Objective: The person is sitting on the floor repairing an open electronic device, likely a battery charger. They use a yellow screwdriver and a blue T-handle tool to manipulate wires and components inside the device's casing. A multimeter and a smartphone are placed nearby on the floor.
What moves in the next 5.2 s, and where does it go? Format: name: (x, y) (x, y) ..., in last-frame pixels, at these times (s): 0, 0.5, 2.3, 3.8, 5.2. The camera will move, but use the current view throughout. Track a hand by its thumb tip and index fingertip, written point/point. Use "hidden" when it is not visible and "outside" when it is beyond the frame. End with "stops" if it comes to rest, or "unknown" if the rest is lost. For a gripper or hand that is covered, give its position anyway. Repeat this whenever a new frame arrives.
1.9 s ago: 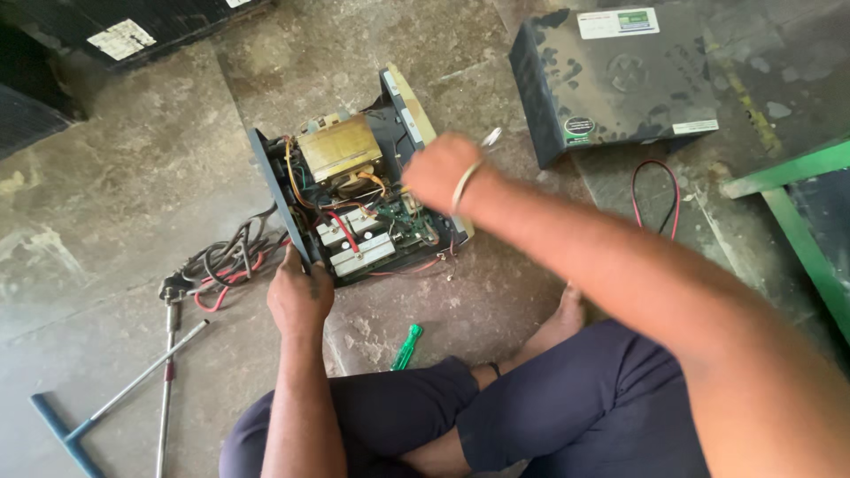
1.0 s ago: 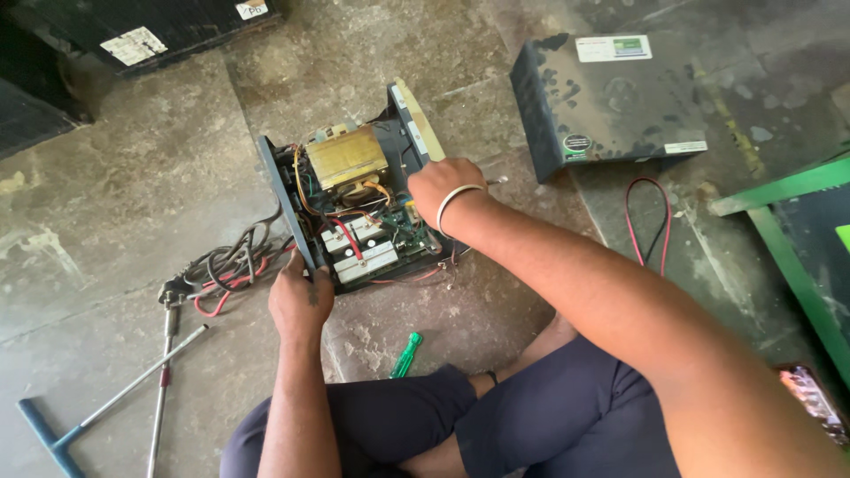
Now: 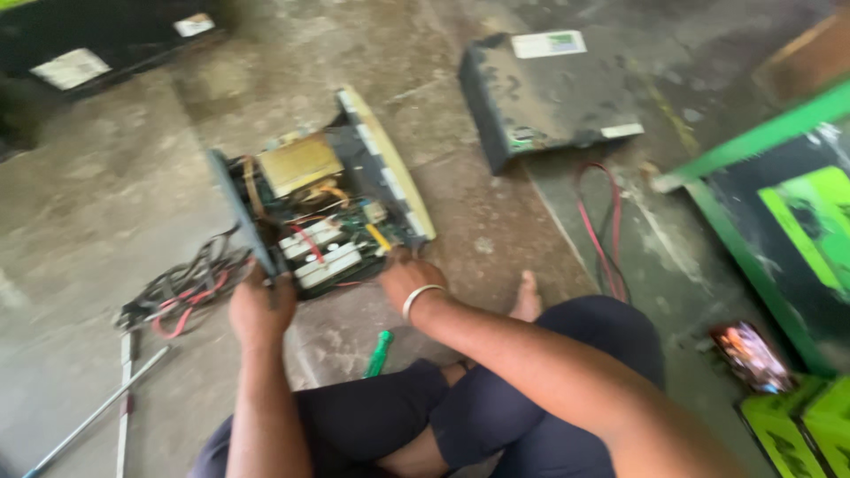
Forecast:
yellow screwdriver shaft: (388, 247) (379, 240) (451, 196) (397, 241) (390, 237)
left hand: (285, 274)/(271, 266) (258, 278)/(250, 271) (314, 354)/(303, 334) (347, 294)/(339, 284) (269, 253)/(272, 222)
right hand: (397, 276)/(400, 261) (392, 266)/(390, 240) (475, 224)/(468, 209) (426, 256)/(430, 246) (417, 256)/(417, 248)

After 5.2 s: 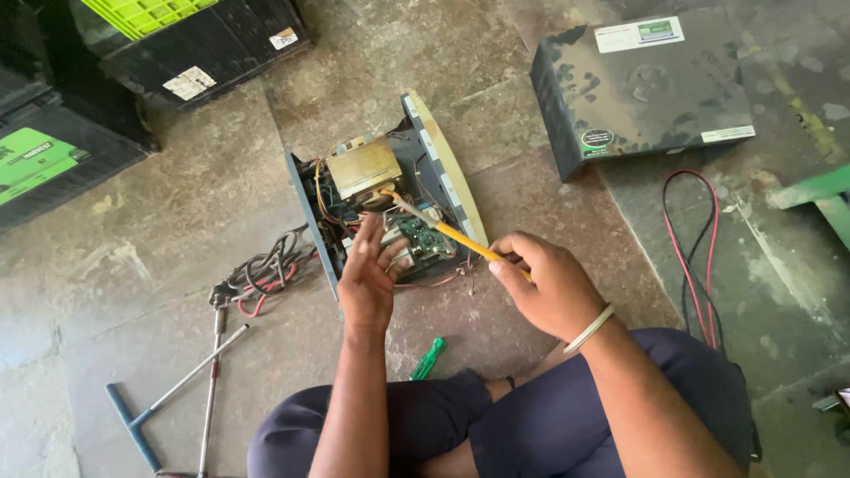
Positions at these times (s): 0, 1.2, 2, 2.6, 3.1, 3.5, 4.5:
yellow screwdriver shaft: (467, 243) (504, 278) (506, 274) (521, 286) (508, 300) (496, 301) (462, 324)
green screwdriver handle: (428, 360) (404, 298) (380, 286) (423, 332) hidden hidden (404, 366)
left hand: (363, 248)/(371, 219) (403, 283)/(396, 262) (383, 282)/(390, 285) (429, 311)/(435, 341) (429, 306)/(427, 342) (433, 309)/(426, 350) (242, 308)/(249, 299)
right hand: (493, 265)/(495, 255) (501, 289)/(479, 280) (498, 282)/(478, 273) (508, 302)/(489, 299) (489, 306)/(485, 312) (473, 307)/(483, 313) (455, 342)/(440, 332)

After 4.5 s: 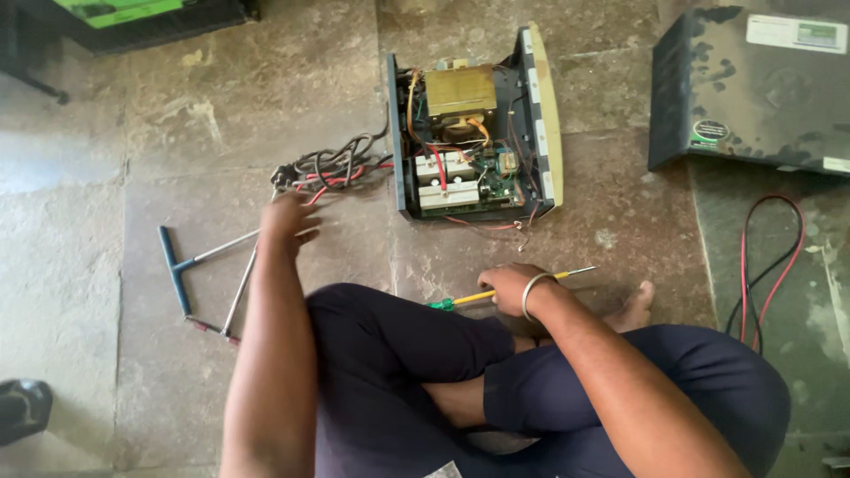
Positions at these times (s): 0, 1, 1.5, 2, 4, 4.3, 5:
yellow screwdriver shaft: (511, 285) (519, 303) (520, 304) (544, 304) (531, 292) stops
green screwdriver handle: (441, 305) (457, 312) (458, 317) (469, 312) hidden hidden hidden
blue T-handle wrench: (216, 250) (222, 244) (213, 120) (391, 83) hidden hidden (420, 115)
left hand: (302, 202)/(309, 196) (265, 202)/(279, 201) (294, 142)/(310, 129) (384, 105)/(417, 140) unknown
right hand: (499, 300)/(485, 286) (491, 315)/(488, 293) (488, 316)/(486, 296) (489, 314)/(490, 292) (440, 268)/(443, 242) (439, 271)/(445, 247) (445, 278)/(448, 254)

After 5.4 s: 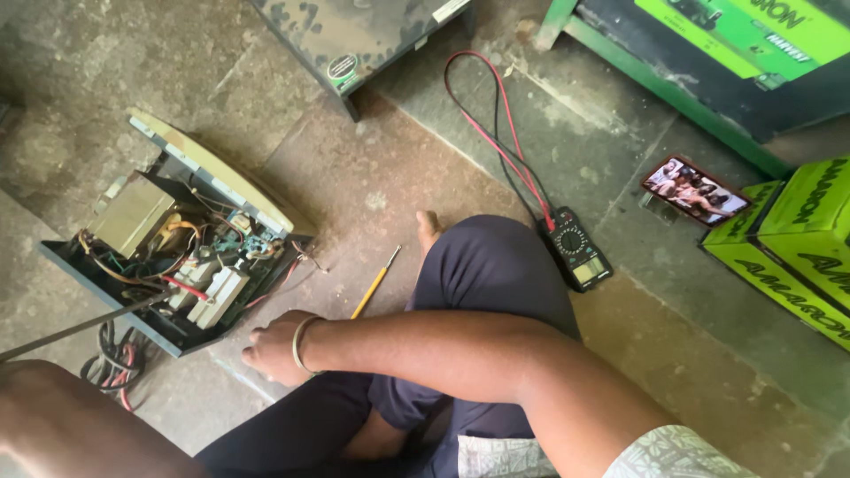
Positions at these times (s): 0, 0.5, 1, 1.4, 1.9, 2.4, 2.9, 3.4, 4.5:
blue T-handle wrench: (27, 348) (41, 322) (37, 319) (40, 327) (44, 327) (29, 331) (37, 323) (44, 317) (23, 382)
left hand: outside/(32, 335) outside/(31, 331) (3, 362)/(29, 328) (11, 352)/(31, 323) (13, 342)/(36, 316) (48, 310)/(47, 311) (100, 300)/(96, 299) (85, 313)/(86, 304) (43, 343)/(64, 321)
right hand: (275, 378)/(263, 358) (287, 372)/(270, 359) (295, 365)/(285, 362) (296, 362)/(287, 358) (300, 360)/(294, 359) (304, 361)/(297, 356) (305, 365)/(301, 357) (313, 370)/(310, 357) (316, 374)/(306, 354)

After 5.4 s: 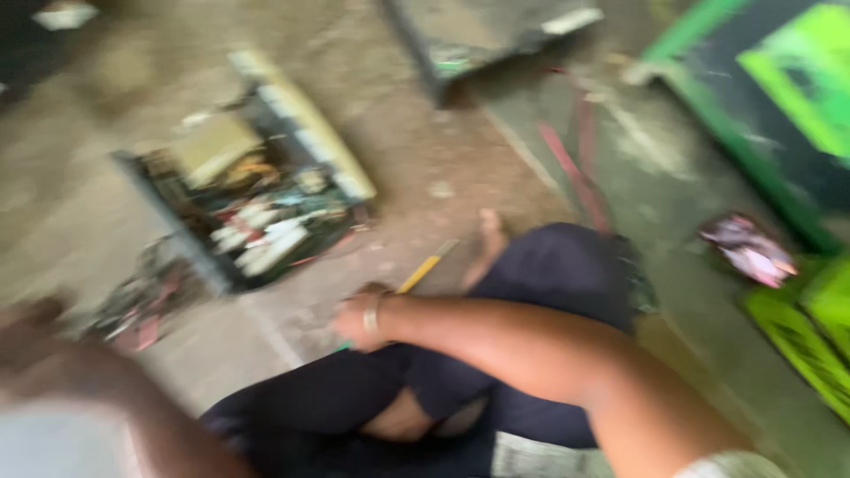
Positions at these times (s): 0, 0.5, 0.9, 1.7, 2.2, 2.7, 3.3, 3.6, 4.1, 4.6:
blue T-handle wrench: (209, 349) (258, 367) stops
left hand: (137, 274)/(101, 276) (210, 252)/(194, 242) (205, 240)/(193, 231) (218, 247)/(215, 240) (221, 252)/(217, 244) (226, 254)/(222, 253) (223, 253)/(221, 241) stops

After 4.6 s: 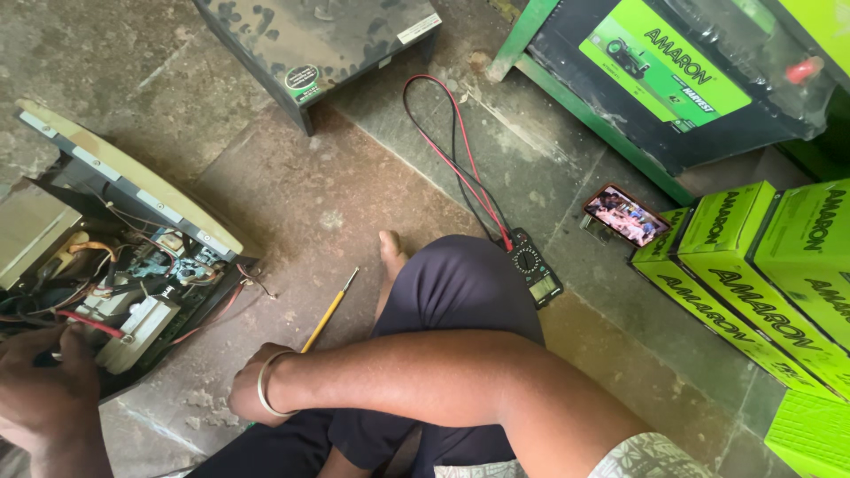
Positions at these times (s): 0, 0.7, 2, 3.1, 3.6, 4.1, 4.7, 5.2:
left hand: (70, 351)/(65, 345) (70, 349)/(65, 351) (65, 361)/(60, 355) (65, 373)/(58, 367) (72, 376)/(53, 377) (52, 391)/(37, 392) (50, 383)/(32, 382) (54, 389)/(35, 388)
right hand: (273, 408)/(266, 405) (274, 408)/(267, 406) (272, 410)/(266, 406) (267, 441)/(255, 417) outside unknown

